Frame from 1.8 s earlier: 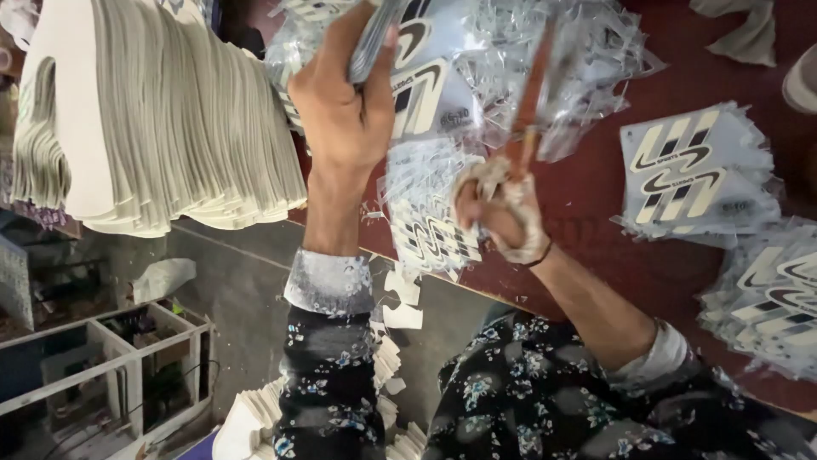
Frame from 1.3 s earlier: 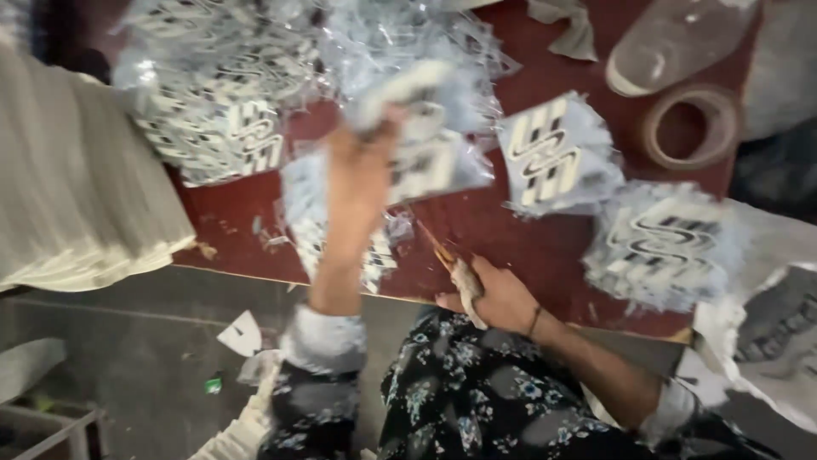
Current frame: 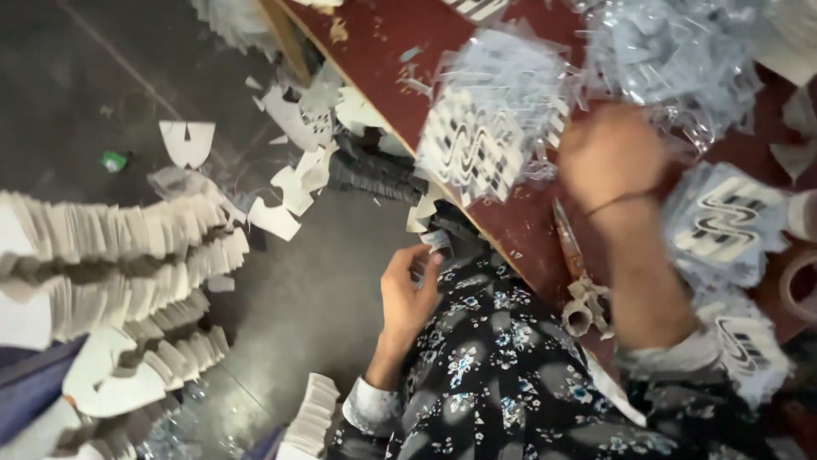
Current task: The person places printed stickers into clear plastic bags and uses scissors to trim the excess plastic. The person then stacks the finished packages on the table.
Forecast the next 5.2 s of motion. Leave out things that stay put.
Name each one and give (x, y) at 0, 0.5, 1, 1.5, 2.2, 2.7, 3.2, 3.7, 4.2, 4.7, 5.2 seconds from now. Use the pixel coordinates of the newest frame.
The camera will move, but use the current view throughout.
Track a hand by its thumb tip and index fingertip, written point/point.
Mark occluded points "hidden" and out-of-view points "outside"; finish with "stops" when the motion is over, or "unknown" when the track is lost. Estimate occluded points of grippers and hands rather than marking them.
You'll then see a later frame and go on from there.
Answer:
bunch of printed stickers in clear plastic: (492, 121) (492, 121) (410, 257) (436, 262) (408, 260) (430, 273) (425, 258) (430, 276) (424, 266) (428, 255) (419, 285)
left hand: (438, 257)/(429, 248) (460, 273)/(442, 246) (366, 280)/(388, 234) (416, 280)/(431, 231) (402, 286)/(393, 230) (398, 300)/(409, 235) (402, 290)/(422, 236) (371, 303)/(425, 248) (370, 288)/(423, 238) (403, 286)/(426, 234) (372, 297)/(418, 252)
right hand: (575, 132)/(593, 127) (541, 136)/(537, 131) (510, 223)/(512, 194) (450, 311)/(445, 303) (526, 177)/(523, 161) (496, 188)/(494, 168) (437, 311)/(425, 303) (502, 171)/(503, 162) (491, 190)/(500, 154) (438, 315)/(430, 306) (440, 337)/(388, 275)

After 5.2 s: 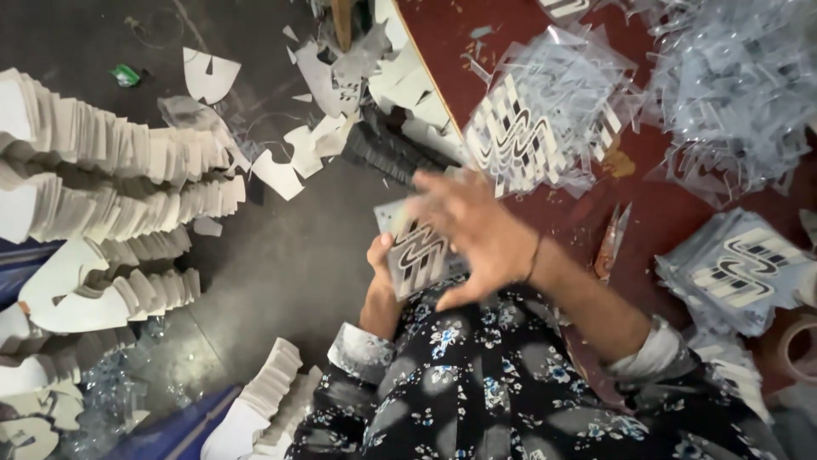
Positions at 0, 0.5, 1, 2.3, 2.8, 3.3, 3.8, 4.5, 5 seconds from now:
left hand: (381, 233)/(434, 206) (411, 223)/(443, 185) (407, 221)/(435, 184) (388, 235)/(452, 203) (369, 230)/(454, 204) (389, 235)/(445, 198) (388, 227)/(431, 194) (365, 225)/(429, 190) (376, 224)/(434, 193)
right hand: (441, 288)/(412, 209) (513, 166)/(513, 163) (583, 139)/(577, 132) (504, 194)/(506, 189) (513, 178)/(526, 146) (517, 167)/(524, 139) (523, 157)/(527, 154) (548, 161)/(535, 138) (523, 185)/(524, 145)

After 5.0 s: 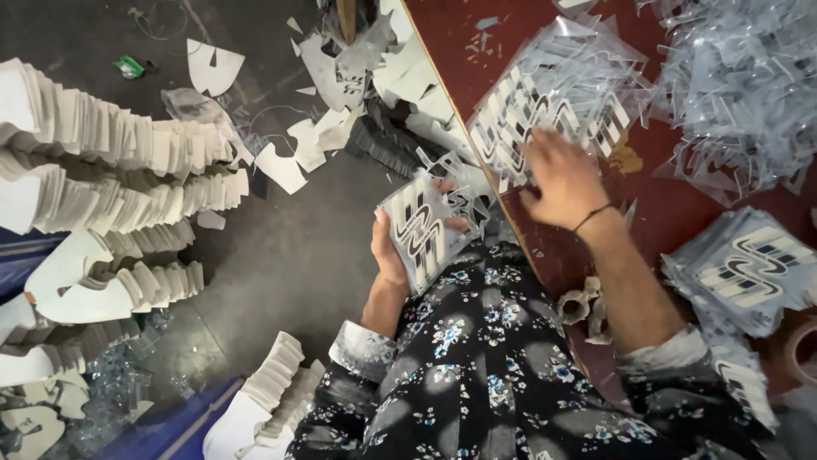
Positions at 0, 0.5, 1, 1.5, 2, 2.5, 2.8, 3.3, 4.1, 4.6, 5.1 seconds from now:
left hand: (375, 211)/(436, 182) (407, 219)/(444, 186) (391, 236)/(446, 202) (378, 218)/(431, 186) (369, 216)/(422, 194) (398, 224)/(436, 194) (386, 217)/(431, 196) (378, 218)/(431, 181) (398, 218)/(430, 182) (418, 226)/(450, 218) (389, 217)/(430, 188)
right hand: (526, 177)/(528, 135) (422, 292)/(413, 242) (493, 156)/(504, 120) (545, 142)/(543, 130) (505, 142)/(522, 113) (451, 299)/(423, 183) (437, 293)/(417, 189) (519, 142)/(521, 124) (482, 153)/(503, 129) (443, 255)/(440, 252) (516, 174)/(523, 176)

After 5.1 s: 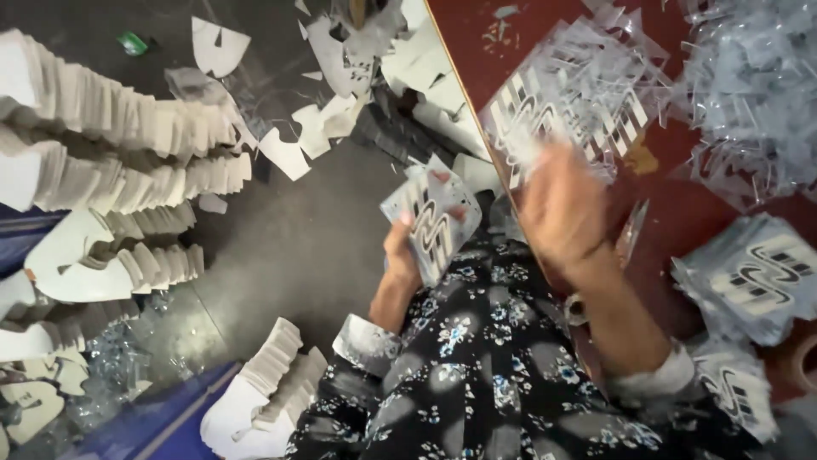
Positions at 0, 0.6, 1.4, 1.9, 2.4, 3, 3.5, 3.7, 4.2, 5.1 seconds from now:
bunch of printed stickers in clear plastic: (431, 224) (425, 218) (433, 225) (434, 218) (465, 238) (476, 221) (452, 221) (447, 207) (460, 219) (448, 227)
left hand: (395, 207)/(437, 179) (384, 202)/(426, 176) (395, 205)/(440, 180) (410, 210)/(442, 179) (407, 210)/(462, 187) (417, 206)/(480, 184) (393, 198)/(454, 181) (402, 198)/(456, 185) (425, 217)/(469, 190) (414, 208)/(448, 188)
right hand: (526, 166)/(534, 169) (510, 145)/(518, 118) (525, 150)/(526, 136) (489, 192)/(484, 181) (564, 159)/(563, 144) (532, 136)/(555, 104) (560, 149)/(558, 125) (516, 183)/(509, 188) (528, 161)/(547, 138) (449, 237)/(452, 170)

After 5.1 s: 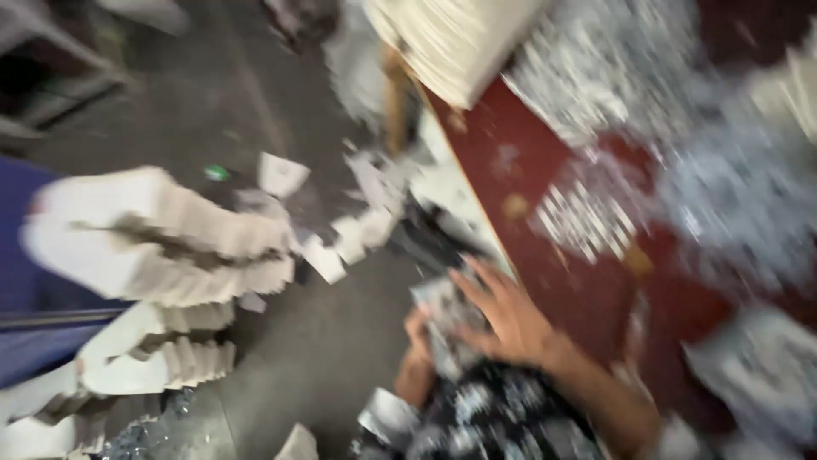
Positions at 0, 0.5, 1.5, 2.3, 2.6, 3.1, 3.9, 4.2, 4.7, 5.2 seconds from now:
orange scissors with cloth-wrapped handles: (632, 351) (632, 351) (632, 351) (632, 351) (632, 351) (629, 351) (627, 352) (639, 380) (630, 402) (600, 430)
bunch of printed stickers in clear plastic: (453, 322) (457, 313) (458, 314) (479, 311) (555, 295) (567, 296) (532, 251) (541, 276) (563, 346) (570, 352)
left hand: (423, 308)/(452, 291) (419, 295)/(466, 284) (419, 297)/(456, 284) (458, 323)/(483, 311) (531, 351)/(553, 283) (556, 312)/(554, 288) (525, 264)/(526, 244) (529, 277)/(527, 260) (511, 337)/(543, 316) (548, 352)/(542, 331)
right hand: (454, 327)/(454, 270) (547, 253)/(555, 242) (504, 283)/(500, 264) (506, 304)/(507, 266) (563, 326)/(549, 304) (577, 300)/(579, 281) (593, 378)/(621, 373) (597, 416)/(627, 407) (617, 411)/(601, 403) (576, 442)/(530, 417)

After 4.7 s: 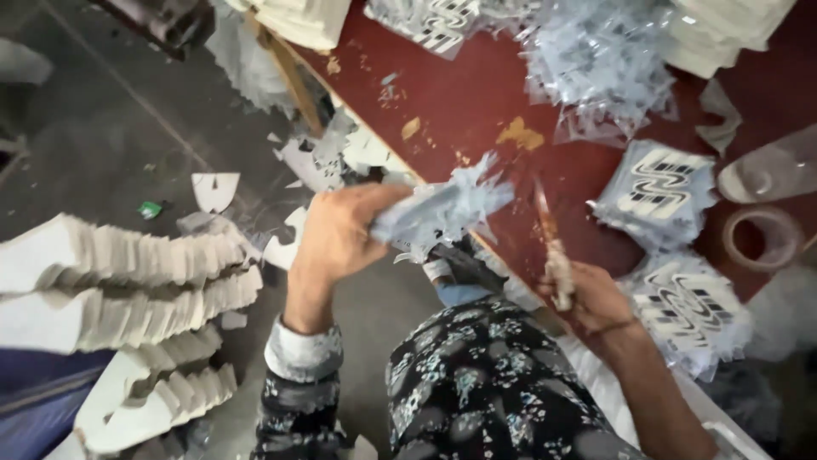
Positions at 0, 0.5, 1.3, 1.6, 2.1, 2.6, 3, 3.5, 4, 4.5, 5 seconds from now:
orange scissors with cloth-wrapped handles: (553, 249) (478, 262) (471, 255) (481, 275) (514, 251) (479, 295) (495, 273) (467, 189) (440, 155) (450, 185) (457, 193)
bunch of printed stickers in clear plastic: (440, 211) (420, 205) (421, 247) (428, 262) (433, 270) (408, 174) (458, 133) (451, 104) (394, 100) (413, 137) (417, 166)
left hand: (392, 223)/(409, 189) (398, 213)/(387, 195) (403, 258)/(393, 227) (410, 281)/(404, 253) (401, 279)/(414, 253) (408, 166)/(391, 143) (440, 145)/(426, 115) (437, 116)/(430, 81) (394, 88)/(390, 68) (410, 122)/(412, 105) (414, 157)/(416, 150)
right hand: (559, 267)/(549, 267) (501, 299)/(465, 298) (472, 285)/(452, 239) (477, 351)/(475, 267) (525, 273)/(511, 249) (504, 380)/(473, 328) (489, 374)/(449, 276) (445, 289)/(439, 171) (443, 202)/(426, 163) (452, 221)/(455, 195) (447, 240)/(456, 192)

